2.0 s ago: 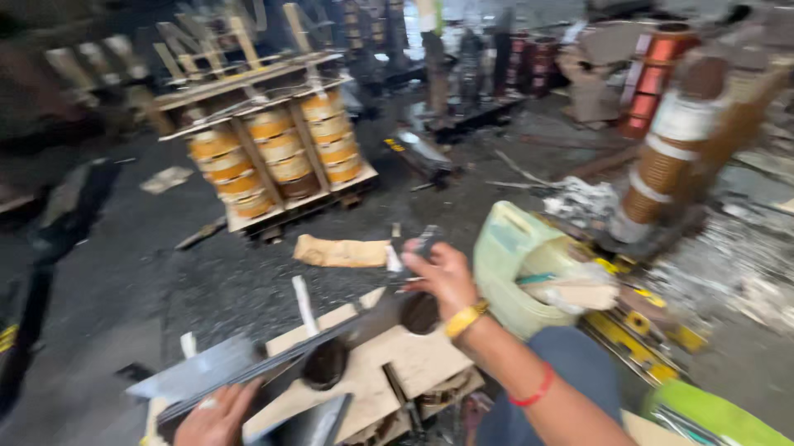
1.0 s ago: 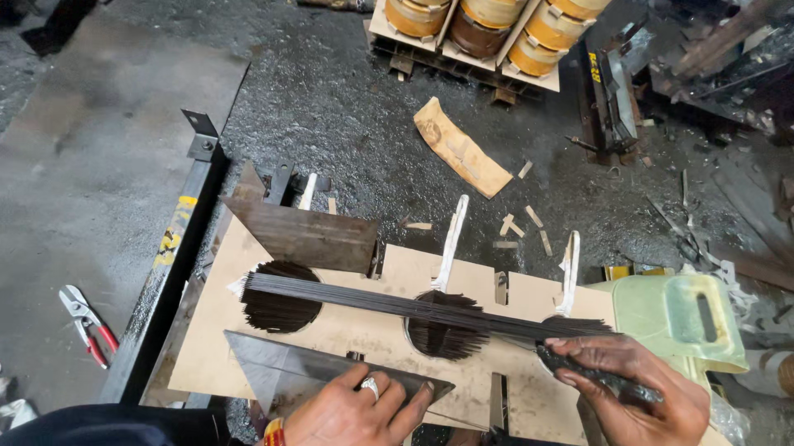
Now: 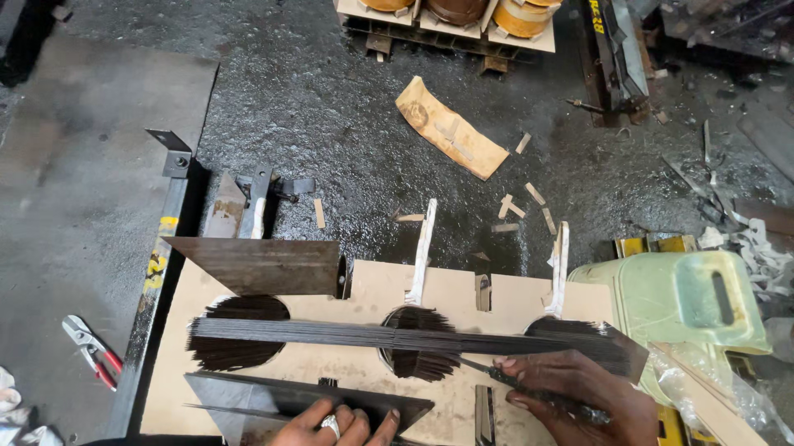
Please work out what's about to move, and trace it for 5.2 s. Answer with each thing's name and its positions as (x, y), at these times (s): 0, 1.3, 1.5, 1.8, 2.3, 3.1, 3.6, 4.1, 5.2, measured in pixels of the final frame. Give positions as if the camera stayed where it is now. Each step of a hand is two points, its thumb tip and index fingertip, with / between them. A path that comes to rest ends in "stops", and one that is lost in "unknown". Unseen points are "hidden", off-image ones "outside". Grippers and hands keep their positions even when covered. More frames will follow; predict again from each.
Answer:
knife with black taped handle: (519, 385) (498, 393) (485, 395) (495, 391) (505, 381) (446, 420) (438, 416) stops
left hand: (361, 431)/(390, 415) (372, 436)/(396, 419) (370, 436)/(395, 418) (370, 437)/(395, 421) (365, 434)/(393, 421) (371, 443)/(397, 425) stops
right hand: (517, 395)/(525, 380) (518, 423)/(505, 401) (495, 421)/(496, 406) (510, 409)/(504, 395) (505, 393)/(513, 378) outside/(453, 435) outside/(442, 437) outside/(420, 433) outside/(423, 434)

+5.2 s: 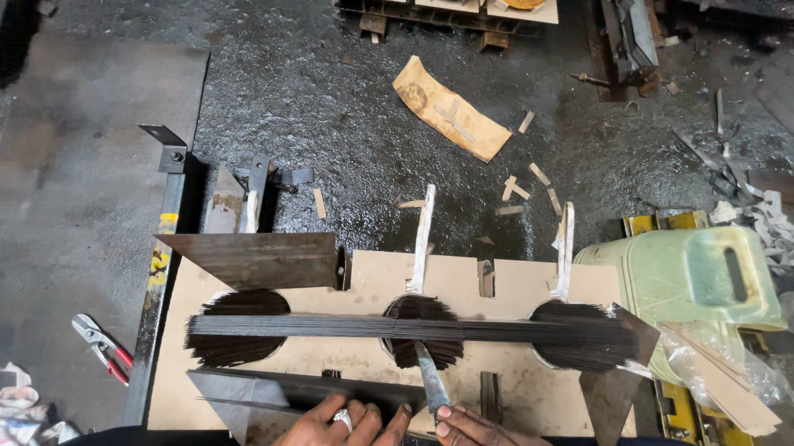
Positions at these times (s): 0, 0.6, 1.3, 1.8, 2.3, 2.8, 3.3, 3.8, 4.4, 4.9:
knife with black taped handle: (439, 405) (437, 400) (437, 402) (434, 402) (433, 401) (436, 399) (442, 397) (442, 392) (524, 381) (497, 384)
left hand: (374, 430)/(400, 411) (371, 433)/(398, 407) (377, 433)/(399, 410) (374, 430)/(398, 410) (376, 431)/(399, 410) (378, 435)/(399, 412) (377, 438)/(402, 414) outside/(398, 394) outside/(409, 397) (392, 435)/(413, 404)
right hand: (448, 445)/(430, 421) (442, 440)/(438, 426) (454, 443)/(436, 422) (450, 444)/(435, 418) (449, 442)/(437, 418) (445, 441)/(439, 416) (446, 433)/(451, 414) outside/(450, 434) (555, 420)/(520, 388) (523, 424)/(503, 398)

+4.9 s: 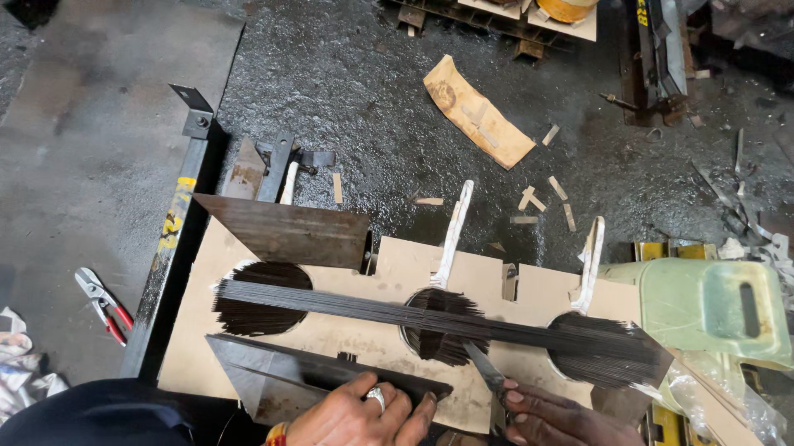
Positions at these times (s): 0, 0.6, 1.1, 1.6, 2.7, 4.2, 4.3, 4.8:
knife with black taped handle: (501, 389) (486, 394) (493, 385) (459, 410) (463, 383) (482, 437) (504, 435) (786, 441)
thin mitred steel lamination: (354, 375) (355, 376) (352, 374) (355, 376) (579, 333) (579, 343) (579, 344) (565, 338)
left hand: (400, 425)/(423, 397) (402, 426)/(425, 401) (404, 428)/(427, 402) (392, 417)/(419, 399) (517, 343)/(548, 313) (535, 343)/(565, 332) (541, 343)/(565, 335) (539, 340)/(573, 328)
right hand: (524, 431)/(506, 403) (495, 417)/(488, 389) (503, 411)/(506, 397) (457, 418)/(454, 401) (455, 420)/(470, 415) (484, 437)/(486, 414) outside/(509, 426) outside

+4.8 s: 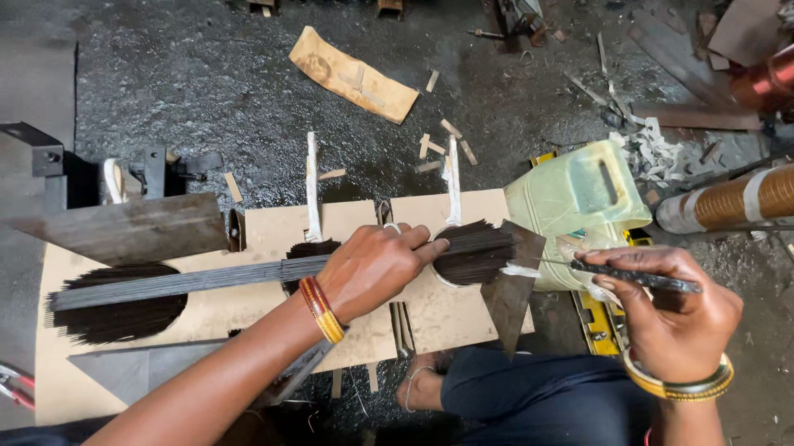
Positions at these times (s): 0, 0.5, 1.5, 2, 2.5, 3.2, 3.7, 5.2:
knife with black taped handle: (602, 270) (569, 249) (556, 269) (536, 279) (515, 280) (519, 287) (520, 289) (521, 294)
left hand: (411, 259)/(440, 240) (417, 261)/(443, 240) (420, 260)/(447, 238) (422, 258)/(444, 240) (423, 261)/(447, 240) (430, 261)/(451, 242) stops
right hand: (613, 269)/(619, 266) (573, 245)/(578, 238) (576, 269)/(565, 256) (560, 289)/(548, 273) (540, 294)/(516, 267) (547, 305)/(522, 277) (547, 309)/(526, 286) (552, 317)/(524, 289)

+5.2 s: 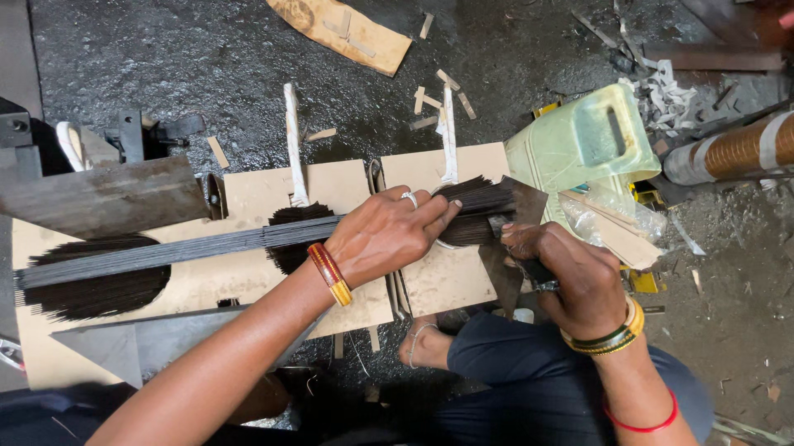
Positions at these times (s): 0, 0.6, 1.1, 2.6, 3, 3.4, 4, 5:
knife with black taped handle: (521, 254) (523, 253) (615, 222) (433, 288) stops
left hand: (425, 229)/(450, 202) (431, 227)/(448, 201) (435, 231)/(435, 214) (290, 257)/(299, 238) (279, 262)/(291, 244) (272, 264)/(285, 243) (279, 257)/(284, 241) (344, 252)/(337, 241)
right hand: (553, 277)/(525, 248) (559, 279)/(531, 251) (614, 221)/(630, 226) (526, 192)/(525, 203) (513, 199)/(520, 208) (498, 204)/(511, 209) (495, 209)/(510, 210) (526, 167)/(513, 148)

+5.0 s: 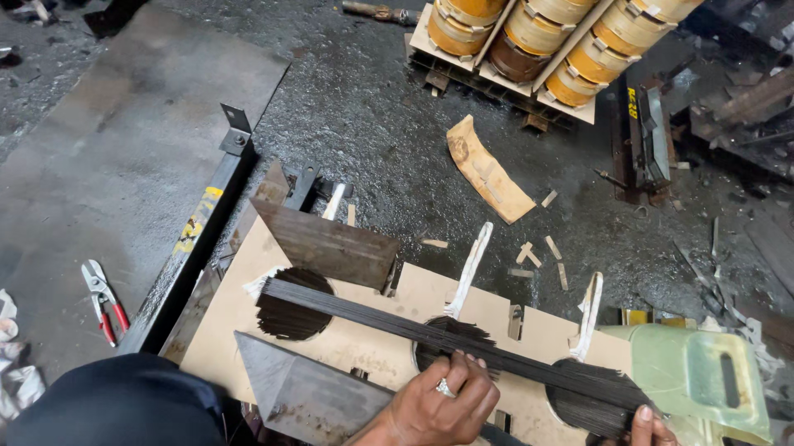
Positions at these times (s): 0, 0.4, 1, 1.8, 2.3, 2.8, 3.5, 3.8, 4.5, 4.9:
thin mitred steel lamination: (561, 380) (555, 384) (531, 375) (557, 376) hidden hidden hidden hidden hidden hidden
thin mitred steel lamination: (341, 403) (341, 403) (341, 403) (341, 403) (359, 419) (357, 416) (627, 414) (668, 418) (636, 402) (634, 403)
left hand: (479, 379)/(478, 366) (463, 373)/(461, 367) (413, 359)/(420, 352) (441, 366)/(467, 344) outside/(366, 363) (329, 445)/(364, 362) outside/(556, 416) outside/(523, 368) (506, 436)/(524, 374) (510, 438)/(526, 374)
right hand: (643, 374)/(631, 349) (630, 415)/(641, 421) (597, 404)/(616, 412) (618, 397)/(636, 406) (418, 432)/(419, 389) (420, 419)/(416, 382) (656, 419)/(659, 397) (716, 435)/(713, 415) (705, 429)/(687, 399) (710, 431)/(684, 400)

